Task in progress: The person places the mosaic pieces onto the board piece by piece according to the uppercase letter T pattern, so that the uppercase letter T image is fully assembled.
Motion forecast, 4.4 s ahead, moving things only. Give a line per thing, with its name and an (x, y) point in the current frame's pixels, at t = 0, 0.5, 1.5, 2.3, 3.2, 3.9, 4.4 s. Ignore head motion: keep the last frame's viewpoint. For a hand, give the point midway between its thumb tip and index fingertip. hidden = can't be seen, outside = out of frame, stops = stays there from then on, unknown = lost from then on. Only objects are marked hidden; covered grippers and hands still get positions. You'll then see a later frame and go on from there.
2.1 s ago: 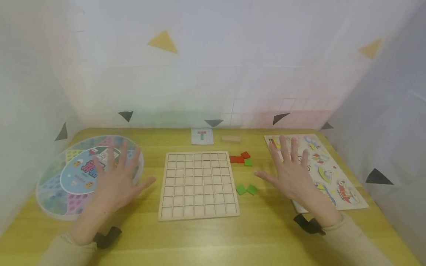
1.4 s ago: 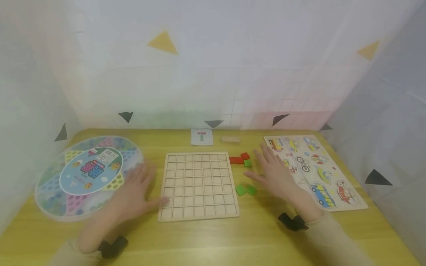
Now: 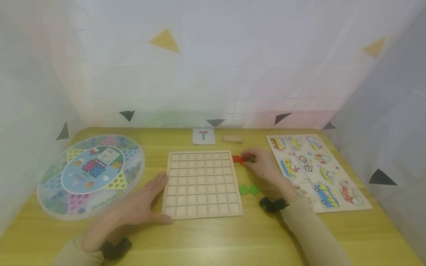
red square mosaic tile: (242, 159) (243, 159) (243, 160) (243, 159) (239, 158) (228, 161) (217, 158)
right hand: (246, 159) (246, 159) (247, 159) (248, 159) (243, 159) (233, 159) (222, 157)

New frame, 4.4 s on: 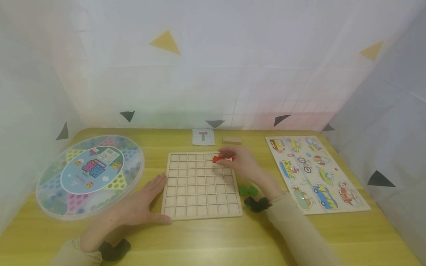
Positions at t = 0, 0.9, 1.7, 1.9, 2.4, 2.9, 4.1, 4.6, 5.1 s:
red square mosaic tile: (216, 159) (196, 160) (190, 161) (189, 161) (191, 163) stops
right hand: (221, 157) (202, 157) (195, 158) stops

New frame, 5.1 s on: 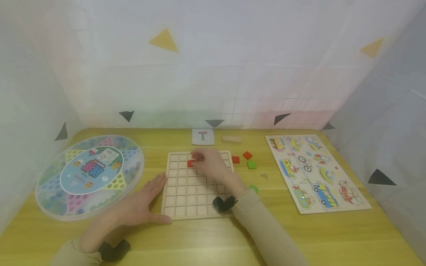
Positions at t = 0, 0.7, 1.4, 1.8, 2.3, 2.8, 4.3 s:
right hand: (195, 159) (215, 151) (242, 144) (251, 144) (253, 150) stops

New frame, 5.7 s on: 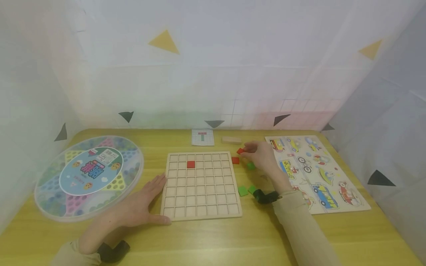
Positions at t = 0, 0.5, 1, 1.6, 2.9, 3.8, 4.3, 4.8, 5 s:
red square mosaic tile: (241, 151) (237, 152) (233, 154) (231, 155) (222, 158) (212, 158) (204, 157) (198, 158) (198, 158)
right hand: (247, 150) (242, 150) (238, 152) (236, 153) (226, 157) (217, 156) (209, 156) (203, 156) (203, 157)

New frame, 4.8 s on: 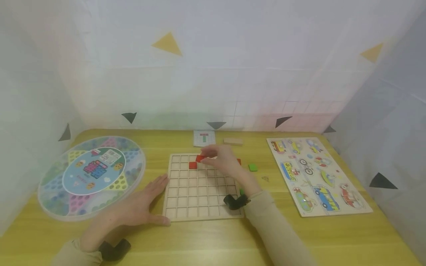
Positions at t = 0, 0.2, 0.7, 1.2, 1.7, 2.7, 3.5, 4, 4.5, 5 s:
right hand: (205, 157) (205, 158) (203, 162) (205, 162) (206, 162) (206, 163) (207, 163) (206, 163) (208, 160) (216, 153)

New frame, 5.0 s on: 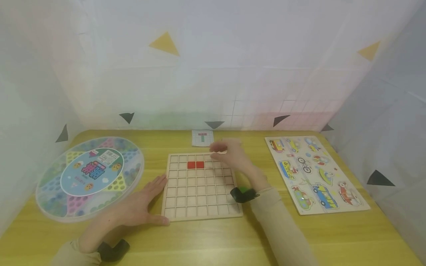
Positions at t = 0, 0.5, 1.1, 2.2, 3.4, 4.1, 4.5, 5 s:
right hand: (215, 152) (222, 148) (236, 151) (240, 154) (240, 160) stops

